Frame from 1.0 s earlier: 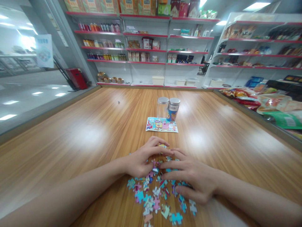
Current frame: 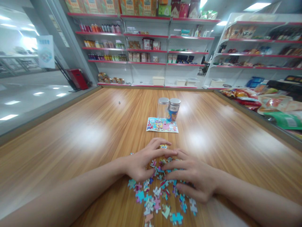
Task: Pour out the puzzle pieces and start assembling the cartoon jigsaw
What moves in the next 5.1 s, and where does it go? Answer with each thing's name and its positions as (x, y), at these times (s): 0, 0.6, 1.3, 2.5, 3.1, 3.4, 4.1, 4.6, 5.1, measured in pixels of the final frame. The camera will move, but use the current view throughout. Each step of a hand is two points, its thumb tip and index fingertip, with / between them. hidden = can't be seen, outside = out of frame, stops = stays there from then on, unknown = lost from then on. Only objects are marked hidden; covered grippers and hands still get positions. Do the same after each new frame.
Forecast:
left hand: (152, 174)/(177, 155) (149, 174)/(148, 170) (150, 172)/(146, 170) (150, 166)/(144, 168) (142, 168)/(138, 166) (145, 168)/(140, 166) (152, 183)/(148, 174) (154, 201)/(144, 180) (147, 184)/(145, 176)
right hand: (179, 189)/(165, 182) (180, 182)/(169, 178) (180, 181)/(170, 178) (177, 198)/(162, 185) (178, 187)/(166, 180) (178, 186)/(167, 180) (181, 178)/(174, 180) stops

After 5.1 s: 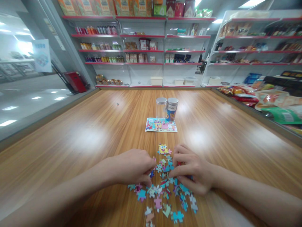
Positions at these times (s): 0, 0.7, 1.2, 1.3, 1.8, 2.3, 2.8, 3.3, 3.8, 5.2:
yellow and pink puzzle piece: hidden hidden hidden hidden hidden hidden hidden (183, 140) (179, 147) (174, 152)
left hand: (147, 185)/(145, 177) (146, 182)/(153, 186) (147, 183)/(154, 188) (149, 184)/(154, 189) (149, 182)/(152, 183) (153, 183)/(151, 177) (155, 192)/(148, 180) (168, 185)/(161, 175) (171, 199)/(175, 180) (167, 159)/(175, 153)
right hand: (181, 179)/(172, 179) (181, 179)/(173, 179) (181, 177)/(173, 179) (181, 177)/(173, 178) (181, 176)/(174, 179) (181, 176)/(175, 178) (182, 175)/(175, 177) (187, 140)/(183, 141) (182, 150)/(179, 149) (173, 154)/(174, 153)

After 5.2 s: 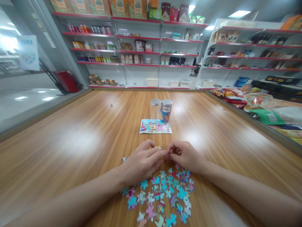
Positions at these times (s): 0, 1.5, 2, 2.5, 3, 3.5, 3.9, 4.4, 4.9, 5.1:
yellow and pink puzzle piece: (168, 153) (164, 146) stops
left hand: (160, 161)/(169, 155) (156, 161)/(163, 157) (156, 161)/(164, 157) (156, 161)/(164, 157) (156, 161)/(164, 157) (156, 161)/(164, 157) (156, 161)/(163, 157) (156, 161)/(163, 157) (156, 160)/(163, 156) (153, 158)/(162, 150)
right hand: (167, 156)/(169, 154) (162, 142)/(162, 142) (162, 145)/(162, 145) (162, 145)/(162, 146) (164, 146)/(162, 147) (164, 147)/(162, 149) (164, 147)/(163, 150) (164, 149)/(164, 150) (165, 146)/(164, 149) (165, 146)/(165, 149)

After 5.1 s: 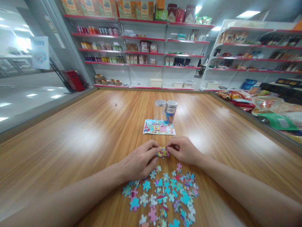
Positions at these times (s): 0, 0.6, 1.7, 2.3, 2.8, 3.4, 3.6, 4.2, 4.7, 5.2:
blue and pink puzzle piece: hidden hidden hidden hidden hidden hidden hidden hidden (126, 160) (132, 168)
left hand: (157, 159)/(165, 152) (153, 150)/(158, 150) (141, 179)/(128, 173) (136, 181)/(139, 178) (147, 175)/(147, 175) (159, 163)/(160, 163) (158, 163)/(159, 163) (157, 161)/(156, 160) (130, 156)/(121, 157) (132, 165)/(123, 163)
right hand: (169, 148)/(168, 151) (169, 145)/(168, 148) (161, 177)/(152, 177) (159, 184)/(154, 184) (165, 171)/(164, 174) (170, 169)/(170, 175) (171, 172)/(173, 177) (171, 170)/(166, 174) (171, 157)/(169, 161) (170, 158)/(170, 162)

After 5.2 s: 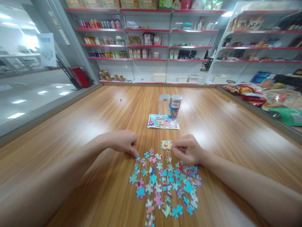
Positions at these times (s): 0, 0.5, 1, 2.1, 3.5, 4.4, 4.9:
left hand: (138, 157)/(129, 154) (157, 154)/(155, 156) (155, 157)/(161, 151) (158, 137)/(158, 140) (161, 147)/(168, 147) (157, 147)/(169, 147) (157, 147)/(169, 147)
right hand: (174, 151)/(174, 155) (183, 140)/(180, 143) (193, 157)/(187, 155) (194, 165)/(192, 161) (169, 133)/(169, 134) (170, 136)/(169, 137) (171, 136)/(169, 136)

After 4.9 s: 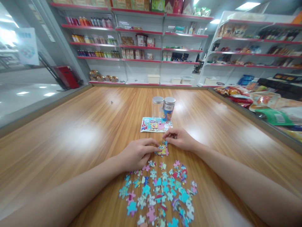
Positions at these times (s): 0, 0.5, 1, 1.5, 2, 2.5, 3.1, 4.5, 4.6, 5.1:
left hand: (150, 152)/(163, 151) (150, 152)/(163, 152) (150, 152)/(163, 151) (150, 149)/(161, 149) (135, 146)/(137, 152) (142, 155)/(151, 158) (142, 156)/(150, 161) stops
right hand: (165, 140)/(163, 139) (166, 140)/(164, 140) (166, 141)/(164, 141) (166, 143)/(164, 142) (172, 140)/(172, 142) (177, 161)/(176, 165) (173, 166)/(166, 165) (174, 172)/(166, 173) (173, 173)/(166, 174) (179, 170)/(175, 175)

